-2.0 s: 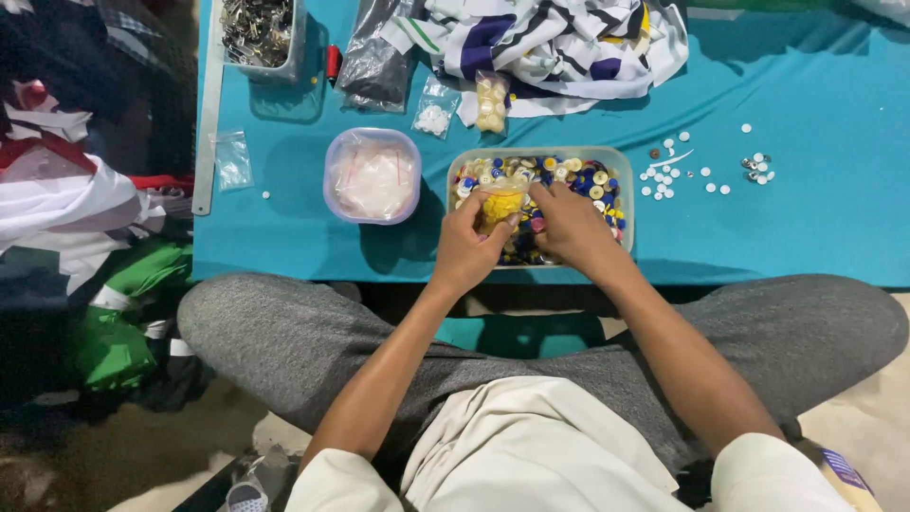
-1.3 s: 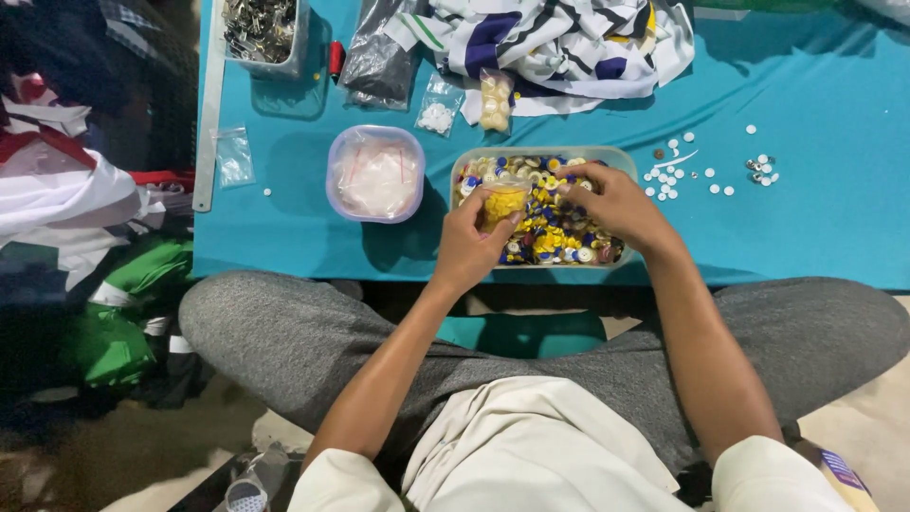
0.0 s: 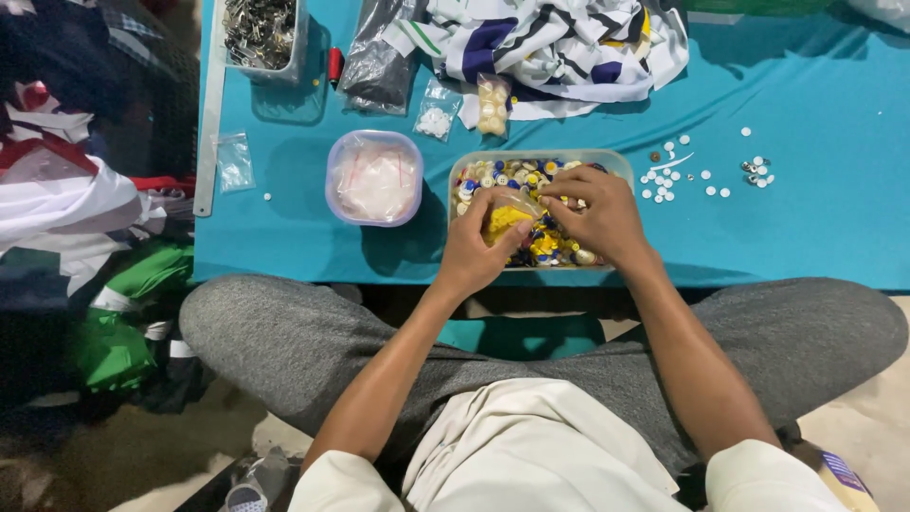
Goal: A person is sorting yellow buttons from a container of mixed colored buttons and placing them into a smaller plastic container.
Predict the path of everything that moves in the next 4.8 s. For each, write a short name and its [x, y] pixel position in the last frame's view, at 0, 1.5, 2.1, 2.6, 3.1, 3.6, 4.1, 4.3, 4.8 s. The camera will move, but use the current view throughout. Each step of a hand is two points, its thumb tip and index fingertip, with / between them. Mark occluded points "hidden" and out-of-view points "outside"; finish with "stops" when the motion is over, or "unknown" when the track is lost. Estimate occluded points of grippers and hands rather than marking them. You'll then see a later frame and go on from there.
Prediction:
left hand: [532, 221]/[516, 194] [519, 214]/[510, 200] [524, 215]/[513, 204] [531, 223]/[522, 219] [539, 232]/[523, 219] [530, 223]/[518, 211] [530, 221]/[528, 199] [537, 231]/[539, 211] [534, 233]/[535, 210]
right hand: [547, 197]/[539, 193] [557, 205]/[557, 177] [563, 195]/[557, 183] [564, 185]/[555, 173] [555, 199]/[548, 188] [559, 207]/[557, 195] [553, 192]/[550, 182] [541, 215]/[539, 200] [532, 231]/[522, 218]

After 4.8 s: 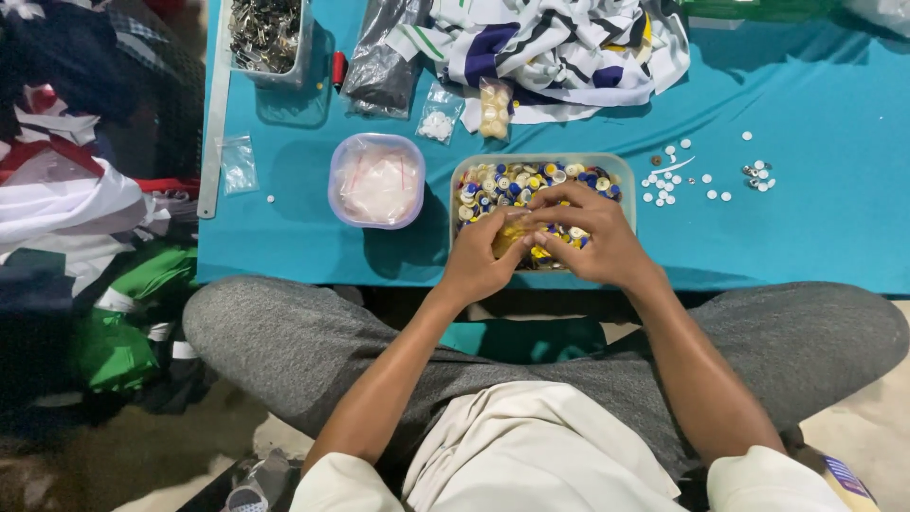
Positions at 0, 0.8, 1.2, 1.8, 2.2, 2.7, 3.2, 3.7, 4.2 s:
small clear bag of yellow buttons: [515, 232] [520, 228] [505, 214] [508, 219] [508, 219] [517, 234] [513, 232] [512, 213] [508, 215]
left hand: [534, 236]/[536, 214] [528, 239]/[528, 220] [522, 214]/[520, 196] [525, 217]/[521, 194] [529, 224]/[517, 199] [539, 246]/[532, 215] [538, 245]/[533, 214] [527, 222]/[520, 207] [525, 229]/[516, 197]
right hand: [533, 234]/[522, 221] [557, 210]/[543, 201] [568, 205]/[556, 192] [538, 201]/[538, 196] [544, 192]/[543, 191] [535, 216]/[529, 211] [526, 235]/[516, 220] [555, 193]/[546, 175] [550, 202]/[550, 197]

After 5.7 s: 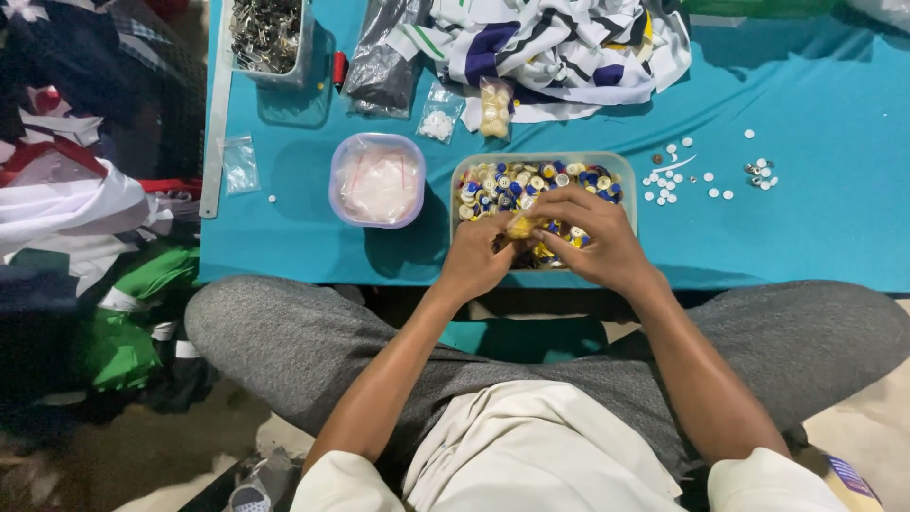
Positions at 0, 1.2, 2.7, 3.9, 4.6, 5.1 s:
left hand: [531, 236]/[529, 232] [527, 245]/[537, 218] [530, 224]/[521, 200] [529, 229]/[521, 204] [542, 236]/[528, 210] [546, 246]/[539, 226]
right hand: [537, 230]/[523, 216] [542, 228]/[528, 219] [551, 241]/[548, 208] [578, 216]/[548, 196] [569, 208]/[556, 191] [542, 214]/[531, 197]

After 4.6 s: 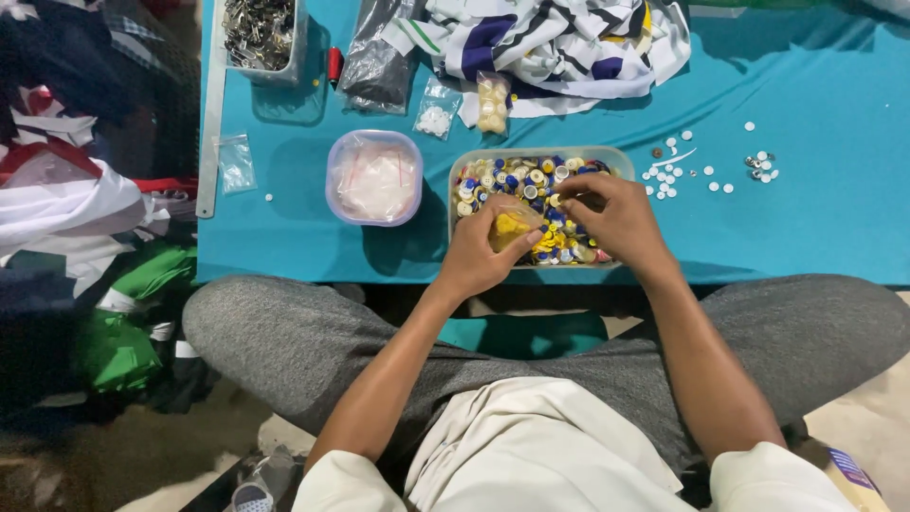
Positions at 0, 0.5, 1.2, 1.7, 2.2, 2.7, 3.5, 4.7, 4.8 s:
left hand: [540, 232]/[525, 206] [543, 242]/[537, 222] [528, 227]/[518, 206] [530, 222]/[515, 197] [530, 227]/[515, 200] [527, 222]/[514, 197] [546, 252]/[536, 214] [535, 234]/[524, 205] [534, 234]/[525, 205]
right hand: [567, 204]/[553, 187] [539, 210]/[527, 194] [576, 208]/[556, 196] [549, 236]/[540, 225] [552, 206]/[544, 191] [559, 214]/[549, 198] [544, 216]/[529, 209] [556, 187]/[550, 181] [557, 183]/[552, 179]

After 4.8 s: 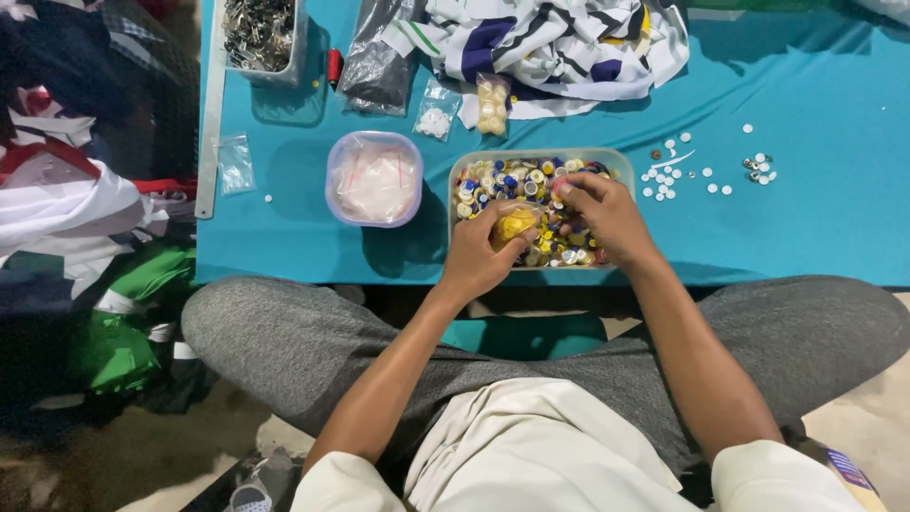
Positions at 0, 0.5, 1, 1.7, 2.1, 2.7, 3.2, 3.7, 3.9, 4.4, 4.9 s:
left hand: [535, 235]/[526, 206] [536, 234]/[527, 207] [536, 234]/[525, 206] [534, 234]/[526, 208] [535, 235]/[527, 209] [543, 243]/[535, 214] [541, 236]/[534, 219] [543, 237]/[531, 216] [541, 239]/[531, 217] [533, 243]/[533, 217] [520, 247]/[524, 215]
right hand: [557, 184]/[553, 180] [557, 196]/[550, 175] [569, 185]/[550, 167] [557, 208]/[554, 188] [559, 206]/[557, 187] [559, 209]/[553, 184] [569, 202]/[561, 179] [561, 208]/[550, 188] [559, 207]/[557, 190] [538, 232]/[529, 215] [543, 228]/[531, 216]

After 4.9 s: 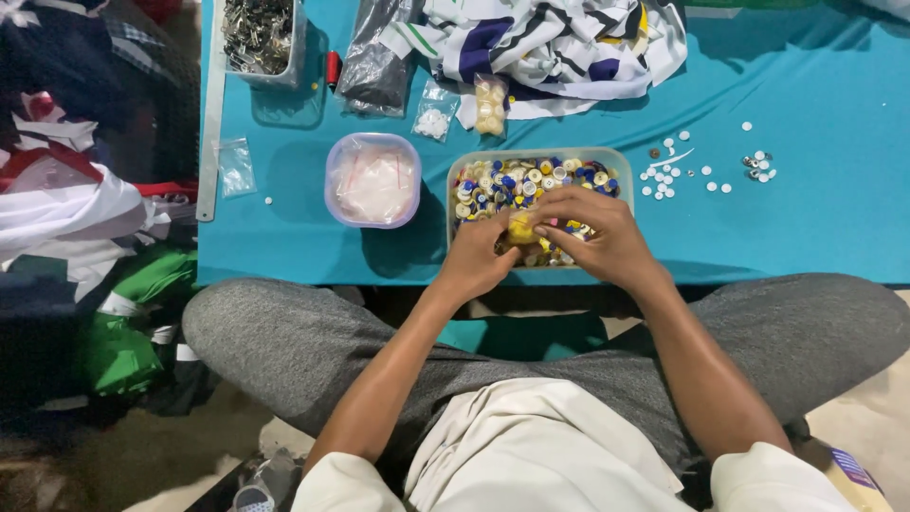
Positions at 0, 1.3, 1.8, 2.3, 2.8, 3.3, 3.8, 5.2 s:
left hand: [518, 247]/[522, 215] [522, 246]/[529, 213] [524, 248]/[528, 214] [528, 242]/[523, 237] [513, 240]/[535, 217] [524, 239]/[535, 223] [529, 243]/[532, 221] [540, 239]/[526, 211]
right hand: [540, 228]/[529, 216] [548, 224]/[538, 210] [547, 227]/[535, 211] [543, 229]/[535, 211] [545, 227]/[536, 209] [547, 226]/[536, 213] [543, 228]/[534, 214] [553, 203]/[545, 190]

